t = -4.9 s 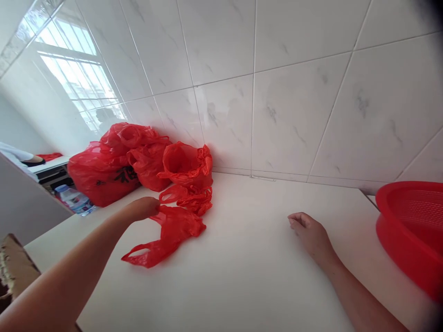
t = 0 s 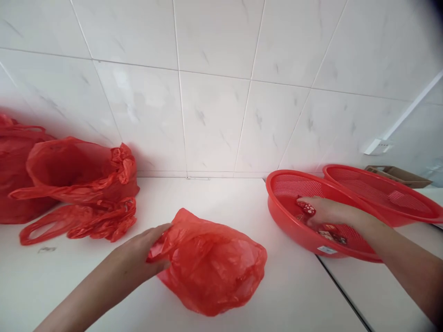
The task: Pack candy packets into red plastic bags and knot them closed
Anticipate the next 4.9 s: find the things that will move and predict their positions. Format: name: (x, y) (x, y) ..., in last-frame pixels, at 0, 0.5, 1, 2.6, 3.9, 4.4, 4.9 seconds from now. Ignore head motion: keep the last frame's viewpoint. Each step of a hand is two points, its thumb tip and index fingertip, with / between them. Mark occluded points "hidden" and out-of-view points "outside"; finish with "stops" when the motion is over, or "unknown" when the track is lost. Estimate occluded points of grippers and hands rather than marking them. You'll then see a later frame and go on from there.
red plastic bag with handles: (211, 263) (207, 270) (211, 237) (211, 240) (209, 250) stops
red and gold candy packets: hidden hidden (308, 205) (218, 236) (204, 248) stops
left hand: (164, 248)/(167, 223) (167, 222)/(162, 232) (162, 224)/(164, 221) (172, 224)/(182, 219) stops

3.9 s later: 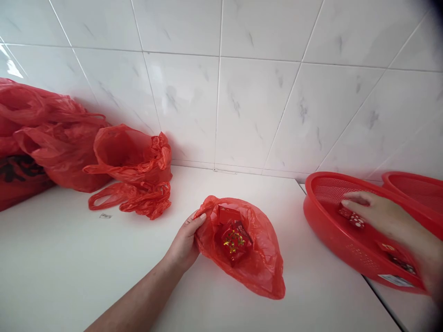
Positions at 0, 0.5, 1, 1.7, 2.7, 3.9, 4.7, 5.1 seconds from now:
red plastic bag with handles: (242, 245) (242, 245) (242, 245) (233, 242) (246, 222) (241, 211) (246, 209) (245, 220)
red and gold candy packets: (235, 241) (235, 241) (235, 241) (235, 241) (235, 219) hidden hidden hidden
small whitish candy packet: hidden hidden (332, 201) (211, 243) hidden hidden hidden hidden
left hand: (208, 215)/(215, 209) (207, 215)/(215, 209) (208, 216)/(216, 210) (203, 213)/(210, 210) (199, 169)/(193, 172) (218, 213)/(218, 216) (236, 219)/(220, 186) (214, 198)/(215, 195)

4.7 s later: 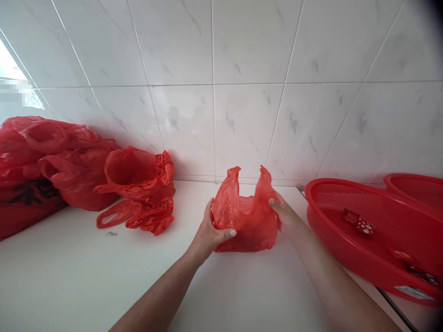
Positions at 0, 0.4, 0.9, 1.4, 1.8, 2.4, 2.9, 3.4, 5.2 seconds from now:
red plastic bag with handles: (246, 219) (245, 231) (242, 237) (242, 248) (243, 254) (242, 253) (241, 257) (239, 259) (236, 232)
left hand: (236, 231)/(220, 198) (215, 211)/(215, 208) (222, 221)/(227, 212) (218, 216)/(219, 214) (235, 229)/(228, 216) (223, 221)/(220, 229) (226, 228)/(228, 225) (235, 222)/(242, 229) (231, 227)/(232, 228)
right hand: (269, 198)/(259, 187) (275, 200)/(270, 196) (265, 204)/(266, 211) (251, 216)/(242, 206) (237, 222)/(236, 227) (243, 221)/(235, 232) (241, 236)/(236, 230) (241, 229)/(236, 223) (244, 226)/(238, 227)

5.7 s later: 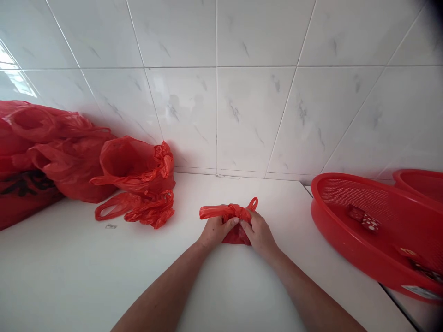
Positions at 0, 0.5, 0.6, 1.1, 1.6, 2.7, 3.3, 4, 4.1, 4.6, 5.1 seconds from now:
red plastic bag with handles: (237, 227) (237, 226) (236, 227) (239, 227) (241, 228) (241, 237) (254, 243) (247, 246) (247, 246) (247, 248) (247, 253)
left hand: (237, 217)/(238, 217) (222, 210)/(227, 198) (218, 205)/(226, 201) (216, 206)/(221, 214) (229, 214)/(226, 206) (228, 212)/(228, 218) (248, 233)/(250, 223) (238, 225)/(243, 227) (238, 226)/(243, 228) (238, 221)/(246, 220) (238, 227)/(247, 227)
right hand: (243, 219)/(236, 216) (253, 216)/(247, 203) (256, 213)/(248, 204) (263, 213)/(256, 214) (261, 210)/(257, 206) (246, 220)/(238, 223) (243, 226)/(240, 225) (248, 221)/(251, 226) (250, 222)/(253, 229) (247, 218)/(250, 222) (243, 229)/(248, 228)

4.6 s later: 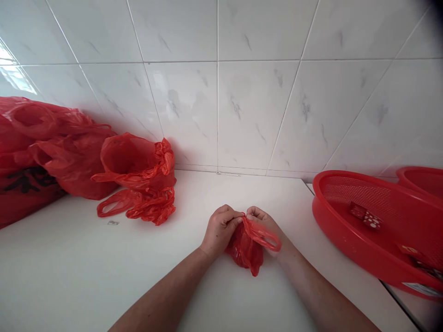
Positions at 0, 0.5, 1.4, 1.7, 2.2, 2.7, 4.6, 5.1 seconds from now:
red plastic bag with handles: (248, 244) (248, 249) (248, 248) (249, 249) (250, 248) (262, 253) hidden hidden
left hand: (239, 218)/(247, 217) (239, 224)/(248, 224) (239, 230)/(234, 232) (238, 227)/(237, 233) (239, 227)/(243, 230) (253, 241)/(258, 251) unknown
right hand: (248, 214)/(251, 219) (244, 226)/(249, 225) (249, 223)/(245, 223) (249, 221)/(249, 226) (249, 219)/(252, 225) (250, 218)/(255, 222) (265, 206)/(260, 209) (262, 207)/(258, 210)

